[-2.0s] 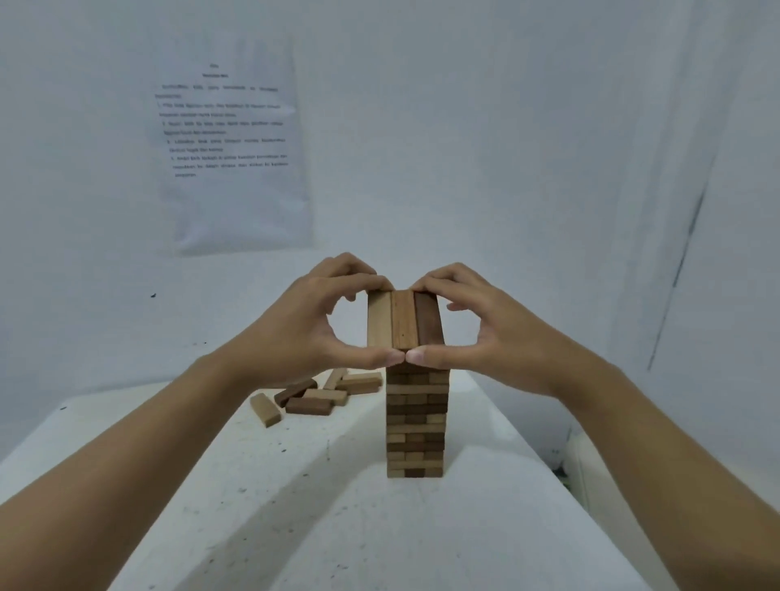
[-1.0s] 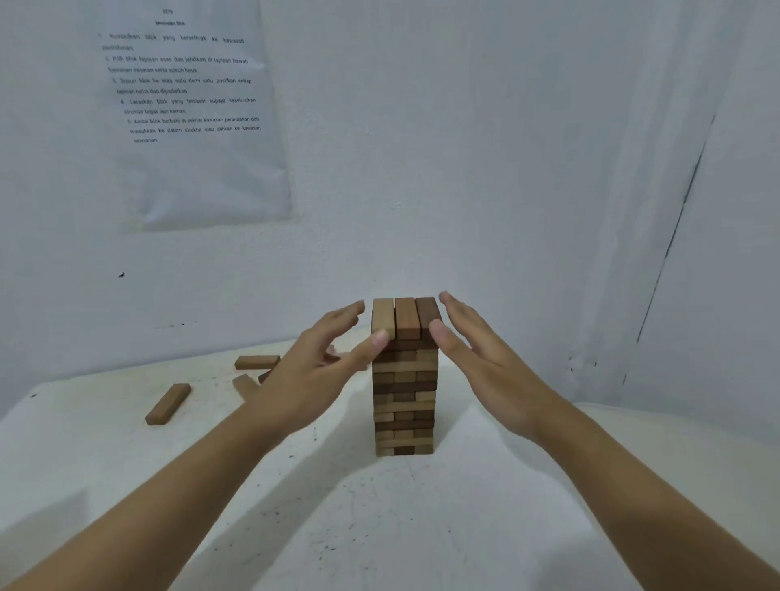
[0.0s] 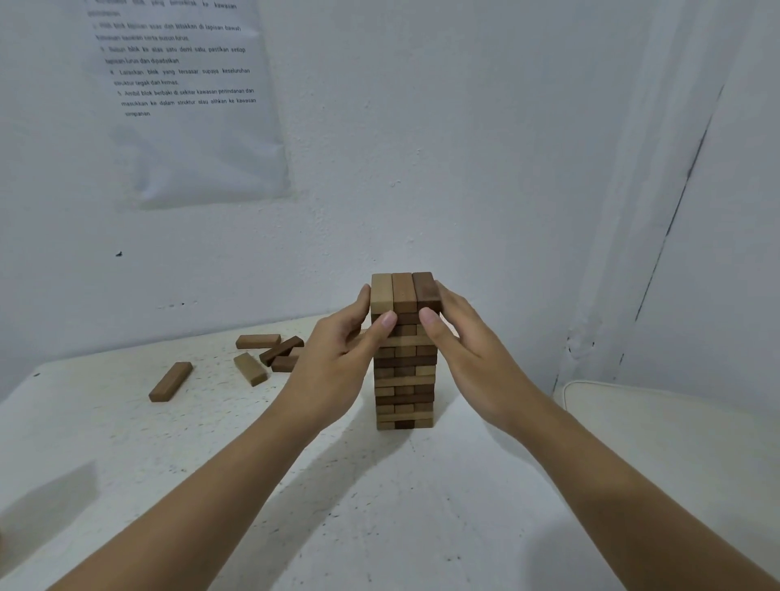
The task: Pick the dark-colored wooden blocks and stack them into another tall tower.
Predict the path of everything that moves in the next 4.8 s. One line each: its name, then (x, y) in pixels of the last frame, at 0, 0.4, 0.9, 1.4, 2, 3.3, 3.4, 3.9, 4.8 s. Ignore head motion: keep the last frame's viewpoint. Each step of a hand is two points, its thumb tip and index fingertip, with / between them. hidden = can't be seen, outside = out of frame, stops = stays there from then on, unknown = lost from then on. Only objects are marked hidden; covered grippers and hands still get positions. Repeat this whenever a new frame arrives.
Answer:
left hand: (392, 314)/(401, 292) (341, 338)/(350, 334) (343, 322)/(341, 294) (372, 306)/(375, 282) (387, 311)/(382, 276) (391, 310)/(381, 279) (394, 310)/(382, 280) (375, 311)/(364, 284) (184, 382)/(197, 371)
right hand: (425, 307)/(412, 277) (437, 322)/(424, 314) (423, 330)/(429, 303) (430, 305)/(426, 286) (423, 308)/(410, 286) (423, 310)/(415, 285) (424, 309)/(416, 284) (440, 311)/(430, 294) (243, 398)/(247, 377)

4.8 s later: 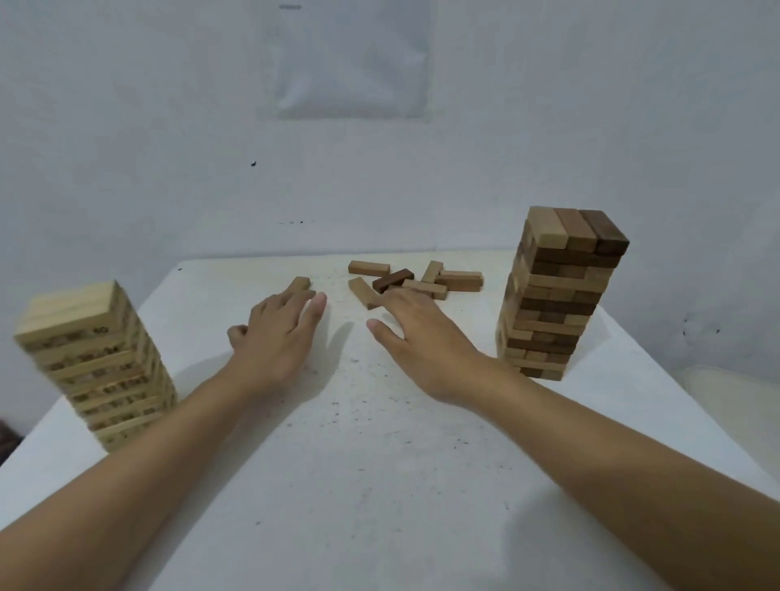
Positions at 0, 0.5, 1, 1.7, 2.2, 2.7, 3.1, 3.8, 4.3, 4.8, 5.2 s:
brown wooden block: (296, 288) (308, 297) (317, 333) (330, 366) (339, 361) (353, 362) (360, 361) (355, 362) (350, 349) (406, 166) (569, 144)
light tan wooden block: (364, 292) (364, 292) (337, 332) (352, 370) (353, 376) (358, 378) (367, 375) (364, 376) (360, 366) (416, 200) (566, 169)
dark brown wooden block: hidden (393, 294) (366, 333) (372, 367) (366, 386) (359, 396) (367, 393) (360, 396) (357, 388) (415, 228) (569, 190)
left hand: (318, 293)/(322, 286) (312, 292)/(326, 309) (318, 312)/(314, 353) (347, 388)/(345, 396) (356, 412)/(351, 375) (341, 408)/(352, 364) (346, 407)/(357, 368) (347, 406)/(358, 370) (345, 404)/(357, 355) (390, 248)/(388, 182) (549, 198)/(553, 160)
right hand: (374, 317)/(372, 298) (376, 313)/(372, 299) (362, 350)/(342, 339) (401, 376)/(367, 369) (366, 399)/(365, 341) (371, 401)/(374, 345) (369, 397)/(374, 346) (364, 404)/(369, 340) (362, 401)/(356, 349) (430, 238)/(422, 171) (587, 199)/(571, 152)

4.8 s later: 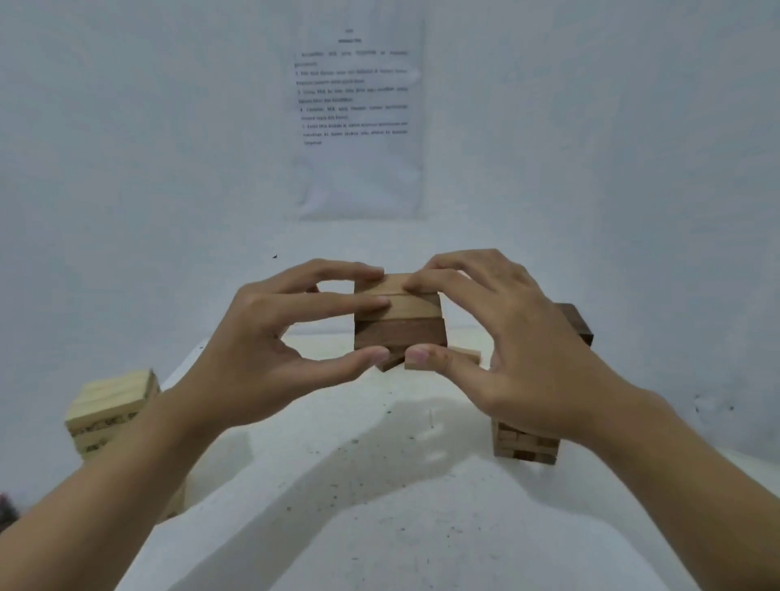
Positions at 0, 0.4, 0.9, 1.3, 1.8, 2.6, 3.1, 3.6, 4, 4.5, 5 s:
row of three wooden blocks: (573, 324) (573, 324) (573, 324) (573, 324) (573, 324) (573, 324) (573, 324) (573, 324) (573, 324) (573, 324) (548, 333)
mixed dark wooden block tower: (530, 429) (530, 429) (530, 429) (530, 429) (530, 429) (530, 429) (530, 429) (530, 429) (530, 429) (544, 380) (543, 377)
brown wooden block: (392, 284) (526, 262) (553, 290) (555, 295) (552, 297) (542, 295) stops
light tan wooden block: (402, 307) (531, 277) (557, 298) (556, 305) (554, 305) (542, 303) stops
dark brown wooden block: (400, 333) (530, 297) (558, 314) (556, 318) (554, 319) (545, 317) stops
left hand: (380, 348)/(379, 295) (513, 304)/(516, 271) (547, 319)/(548, 298) (550, 331)/(542, 275) (547, 325)/(565, 307) (531, 326)/(556, 310) (531, 328)/(549, 313) (515, 403)/(484, 361) (505, 459)/(489, 409) (502, 448)/(500, 412) (502, 446)/(498, 411)
right hand: (410, 343)/(406, 285) (544, 306)/(530, 265) (561, 316)/(550, 289) (576, 314)/(569, 278) (584, 325)/(576, 290) (578, 327)/(559, 296) (578, 327)/(566, 294) (583, 405)/(585, 362) (556, 461)/(543, 412) (552, 456)/(531, 411) (552, 451)/(528, 412)

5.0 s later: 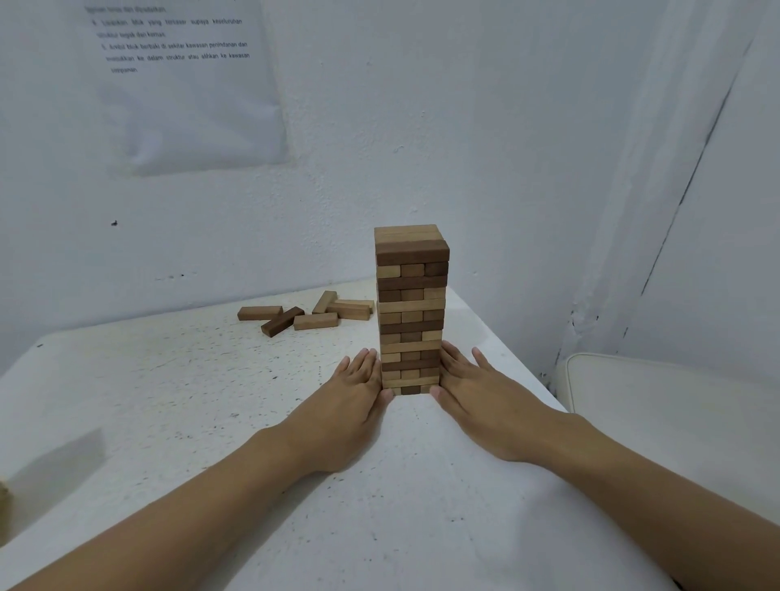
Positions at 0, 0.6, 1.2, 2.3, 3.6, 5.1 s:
medium brown wooden block: (260, 313) (260, 313) (260, 313) (260, 313) (260, 317) (227, 429)
dark brown wooden block: (283, 320) (283, 320) (283, 320) (283, 320) (275, 331) (244, 418)
tan wooden block: (316, 320) (316, 320) (316, 320) (316, 320) (295, 326) (273, 408)
left hand: (389, 388)/(389, 355) (395, 377)/(395, 345) (397, 375)/(395, 345) (259, 370)/(265, 380) (245, 320)/(260, 315) (244, 443)/(231, 442)
right hand: (435, 383)/(414, 351) (437, 370)/(416, 340) (438, 369)/(420, 340) (303, 408)/(297, 384) (301, 353)/(271, 328) (303, 417)/(266, 408)

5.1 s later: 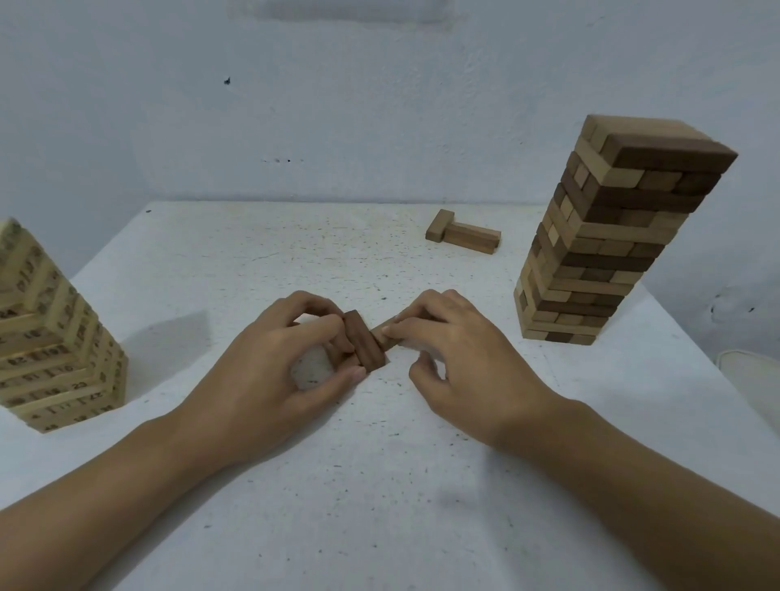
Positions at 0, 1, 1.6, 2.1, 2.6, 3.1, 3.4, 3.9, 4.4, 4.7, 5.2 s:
medium brown wooden block: (341, 347) (343, 370) (345, 370) (347, 379) (348, 362) (503, 115) outside (676, 71) (650, 109) (651, 105) (643, 112)
dark brown wooden block: (363, 340) (369, 367) (370, 367) (374, 377) (381, 356) (570, 116) outside (712, 77) (682, 120) stops
tan wooden block: (386, 334) (394, 358) (395, 362) (399, 371) (416, 354) (650, 114) outside (760, 76) (724, 118) (723, 109) (726, 118)
left hand: (363, 369)/(345, 363) (369, 417)/(362, 335) (365, 416)/(362, 350) (375, 420)/(366, 367) (375, 418)/(373, 330) (550, 240)/(560, 43) (733, 67)/outside (729, 94)/(700, 60) (713, 124)/(665, 98) (719, 94)/(623, 49) (647, 135)/(659, 99)
right hand: (419, 352)/(380, 333) (418, 366)/(386, 352) (383, 402)/(382, 333) (380, 413)/(369, 342) (387, 401)/(371, 297) (579, 217)/(570, 38) (744, 63)/outside (733, 110)/(693, 51) (704, 138)/(669, 92) (776, 92)/(712, 66) (736, 131)/(717, 86)

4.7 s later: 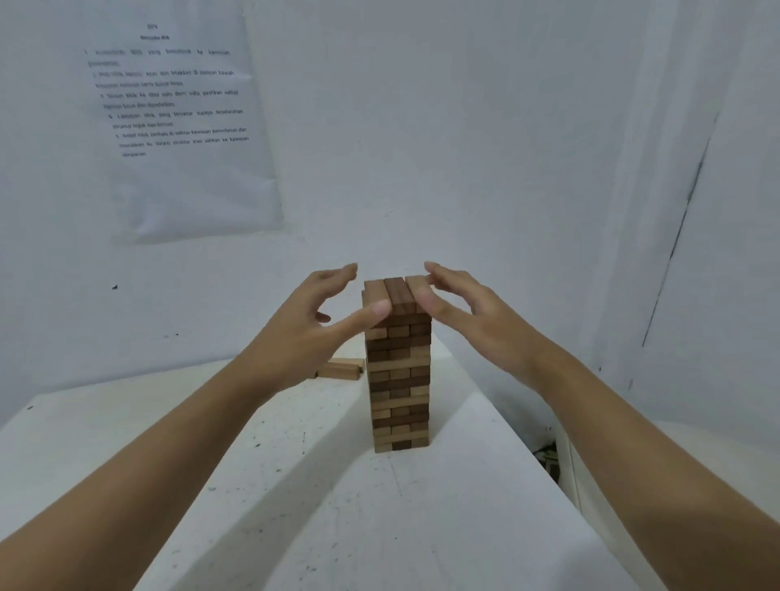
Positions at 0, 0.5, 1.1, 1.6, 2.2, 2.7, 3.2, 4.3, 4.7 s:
light tan wooden block: (314, 365) (314, 365) (314, 365) (314, 365) (314, 365) (312, 365) (308, 375) (234, 508) (244, 502)
tan wooden block: (346, 365) (346, 365) (346, 365) (346, 365) (346, 365) (334, 368) (323, 372) (261, 478) (262, 478)
brown wooden block: (340, 372) (340, 372) (340, 372) (340, 372) (340, 372) (330, 376) (320, 381) (280, 489) (284, 477)
left hand: (388, 296)/(365, 258) (373, 315)/(385, 287) (376, 317)/(401, 301) (338, 341)/(340, 305) (234, 378)/(271, 400) (263, 338)/(305, 364) (269, 338)/(299, 381) (210, 468)/(226, 511) (232, 511)/(239, 485)
right hand: (420, 289)/(420, 259) (419, 306)/(401, 284) (419, 309)/(397, 287) (459, 329)/(444, 321) (274, 429)/(268, 428) (311, 356)/(316, 347) (324, 380)/(312, 378) (290, 492)/(262, 491) (290, 482)/(263, 474)

